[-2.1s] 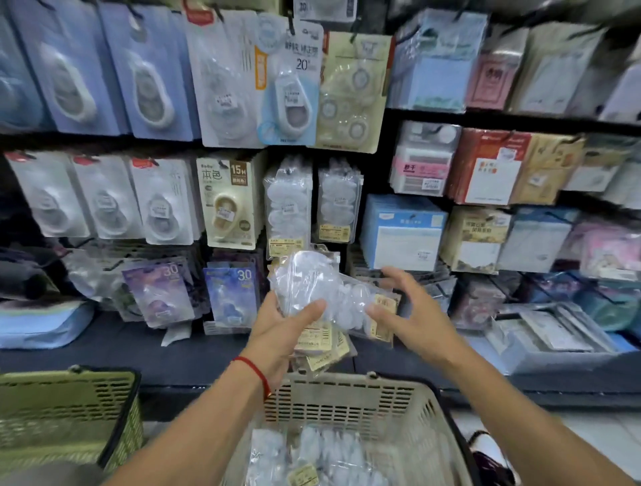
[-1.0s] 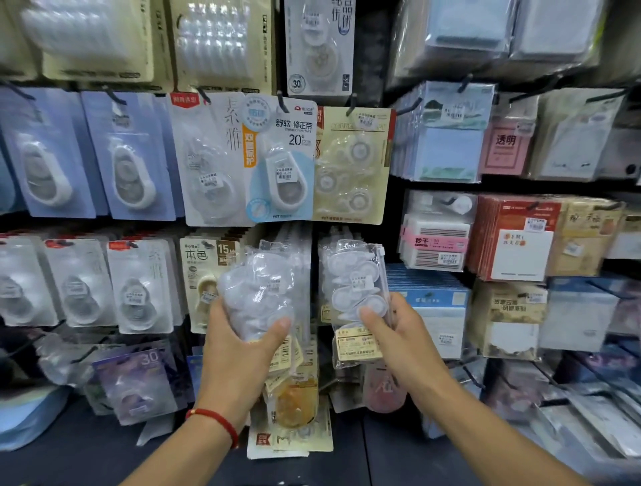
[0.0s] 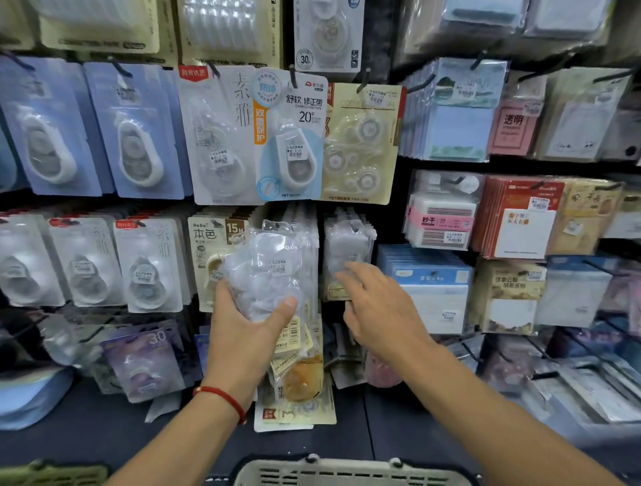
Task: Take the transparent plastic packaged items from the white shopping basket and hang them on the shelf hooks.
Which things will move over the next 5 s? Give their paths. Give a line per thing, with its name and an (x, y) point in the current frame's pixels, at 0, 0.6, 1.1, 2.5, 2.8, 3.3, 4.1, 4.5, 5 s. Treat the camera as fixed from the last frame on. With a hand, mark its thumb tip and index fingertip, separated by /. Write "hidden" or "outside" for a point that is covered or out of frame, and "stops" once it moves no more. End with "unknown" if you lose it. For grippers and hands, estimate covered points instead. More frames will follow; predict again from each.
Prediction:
clear correction tape pack with yellow label: (348, 256) (345, 235) (340, 228) hidden hidden hidden hidden hidden hidden
clear correction tape pack with yellow label: (268, 283) (269, 295) (289, 297) (277, 319) (277, 311) (336, 285) (348, 256) (341, 237) (346, 275)
clear correction tape pack with yellow label: hidden hidden (324, 305) (358, 284) (361, 285) (346, 223) hidden hidden hidden
left hand: (297, 297)/(252, 274) (295, 310)/(260, 271) (308, 299)/(300, 282) (287, 319)/(270, 284) (290, 311)/(271, 285) (329, 321)/(308, 277) (321, 320)/(316, 286) (311, 326)/(309, 289) (293, 365)/(310, 337)
right hand: (351, 305)/(340, 271) (335, 272)/(331, 247) (333, 294)/(331, 294) (368, 287)/(374, 302) (369, 287)/(366, 286) (354, 292)/(352, 296) (351, 334)/(344, 279) (337, 296)/(334, 247) (357, 345)/(347, 342)

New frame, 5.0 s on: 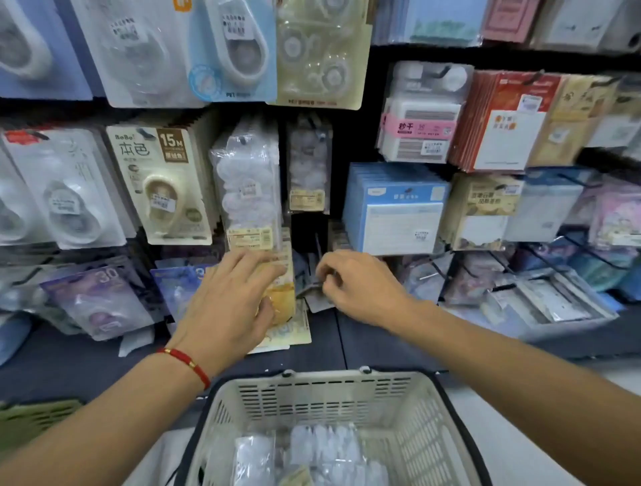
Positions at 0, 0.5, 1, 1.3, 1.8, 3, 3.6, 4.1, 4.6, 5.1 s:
clear correction tape pack with yellow label: hidden outside outside (333, 476) outside (254, 463) (321, 366) (286, 241) (236, 216) (241, 216)
clear correction tape pack with yellow label: hidden hidden hidden outside outside (325, 477) (353, 379) (329, 242) (328, 212) (287, 219)
left hand: (261, 300)/(277, 271) outside outside/(312, 469) (327, 478)/(321, 436) outside/(271, 476) (247, 465)/(231, 436) (328, 357)/(324, 346) (281, 227)/(288, 235) (215, 206)/(205, 197) (257, 210)/(239, 214)
right hand: (329, 276)/(319, 273) (370, 461)/(350, 427) (376, 461)/(351, 437) (352, 437)/(345, 434) outside/(362, 465) (353, 469)/(339, 453) (350, 332)/(348, 291) (344, 228)/(351, 256) (345, 188)/(335, 203) (298, 235)/(304, 245)

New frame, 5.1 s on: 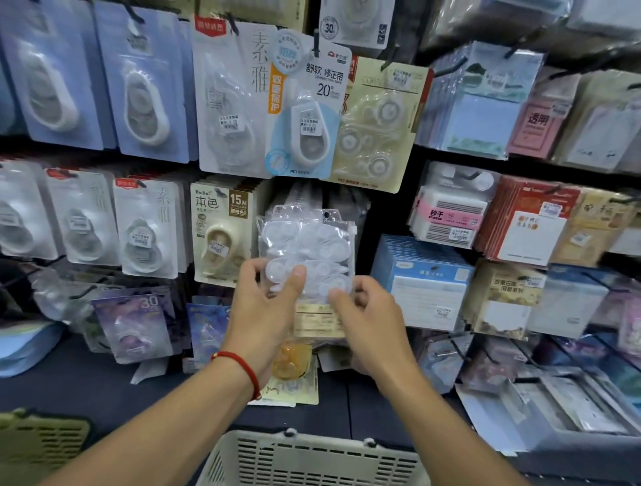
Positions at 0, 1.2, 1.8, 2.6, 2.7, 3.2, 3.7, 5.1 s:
clear correction tape pack with yellow label: (283, 263) (339, 274) (355, 266) (347, 224) (344, 248) stops
clear correction tape pack with yellow label: (324, 273) (353, 210) hidden hidden hidden hidden hidden hidden
left hand: (300, 261)/(283, 262) (333, 300)/(322, 260) (318, 305)/(325, 270) (266, 329)/(291, 283) (268, 344)/(290, 310) outside outside outside
right hand: (331, 288)/(334, 298) (370, 272)/(359, 278) (378, 278)/(386, 261) (338, 288)/(336, 258) (341, 306)/(335, 288) outside outside outside/(305, 484)

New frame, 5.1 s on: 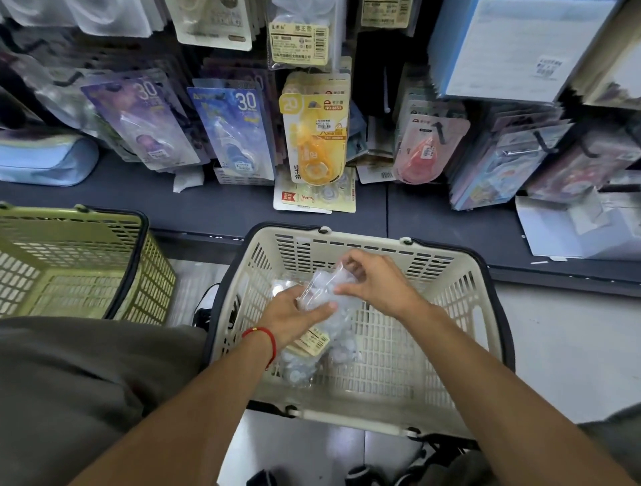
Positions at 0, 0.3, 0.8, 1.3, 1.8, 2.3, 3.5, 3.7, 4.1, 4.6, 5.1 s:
clear correction tape pack with yellow label: (320, 309) (291, 303) (280, 297) (276, 272) (236, 268) (304, 257) outside outside outside outside outside
clear correction tape pack with yellow label: (343, 343) (335, 330) (353, 303) (296, 281) (245, 271) (316, 263) outside outside outside outside outside
clear correction tape pack with yellow label: hidden hidden hidden (318, 343) (287, 330) (363, 216) outside outside hidden hidden hidden
left hand: (336, 301)/(320, 296) (296, 310)/(281, 294) (282, 303)/(276, 288) (299, 280)/(291, 267) (249, 267)/(231, 259) (310, 246)/(308, 250) outside outside outside outside outside
right hand: (331, 289)/(337, 269) (349, 348)/(341, 307) (364, 291)/(367, 300) (327, 251)/(333, 254) (296, 337)/(290, 317) (390, 265)/(386, 239) outside outside outside outside outside

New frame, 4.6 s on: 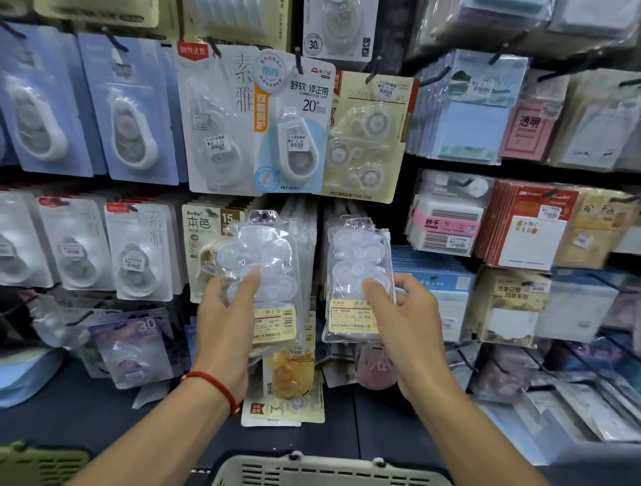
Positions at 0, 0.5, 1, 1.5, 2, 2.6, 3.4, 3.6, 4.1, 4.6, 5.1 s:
clear correction tape pack with yellow label: (260, 281) (269, 281) (280, 297) (317, 302) (352, 282) (329, 440) (343, 435) (350, 404) (360, 305) (352, 281) (346, 256)
clear correction tape pack with yellow label: hidden hidden (359, 286) (350, 236) hidden hidden hidden hidden hidden hidden hidden
left hand: (250, 264)/(245, 267) (263, 268)/(263, 271) (285, 288)/(280, 282) (313, 301)/(299, 269) (323, 323)/(317, 277) (297, 319)/(301, 282) (310, 445)/(309, 409) (343, 419)/(335, 395) (351, 336)/(348, 319) (352, 306)/(340, 287) (284, 326)/(300, 269)
right hand: (366, 280)/(366, 282) (365, 285)/(381, 265) (368, 279)/(366, 284) (330, 304)/(329, 307) (370, 276)/(364, 281) (350, 300)/(366, 276) (356, 410)/(351, 411) (368, 364)/(362, 375) (380, 242)/(372, 259) (365, 219)/(360, 232) (347, 308)/(338, 264)

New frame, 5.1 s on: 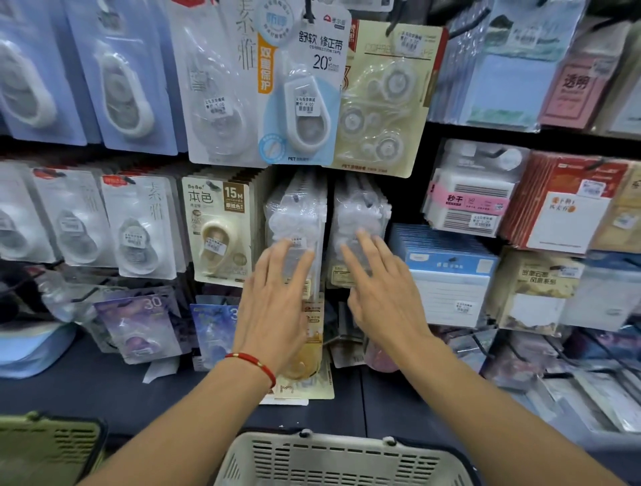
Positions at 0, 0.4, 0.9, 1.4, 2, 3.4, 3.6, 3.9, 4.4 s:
clear correction tape pack with yellow label: (358, 235) (355, 223) (355, 235) (355, 235) (355, 235) hidden hidden hidden hidden
clear correction tape pack with yellow label: outside outside outside outside outside (254, 253) (252, 251) (253, 248) (270, 272)
clear correction tape pack with yellow label: hidden hidden hidden hidden hidden (295, 242) (294, 240) (295, 238) (361, 262)
left hand: (291, 307)/(309, 248) (273, 328)/(294, 271) outside/(234, 468) outside/(229, 482) (336, 477)/(330, 443) (266, 275)/(239, 239) (263, 274)/(235, 241) (269, 270)/(239, 232) (284, 271)/(261, 234)
right hand: (358, 290)/(349, 244) (352, 288)/(345, 253) outside outside (372, 413)/(350, 465) (376, 215)/(375, 221) (372, 214)/(380, 236) (380, 217)/(394, 215) (377, 231)/(377, 249)

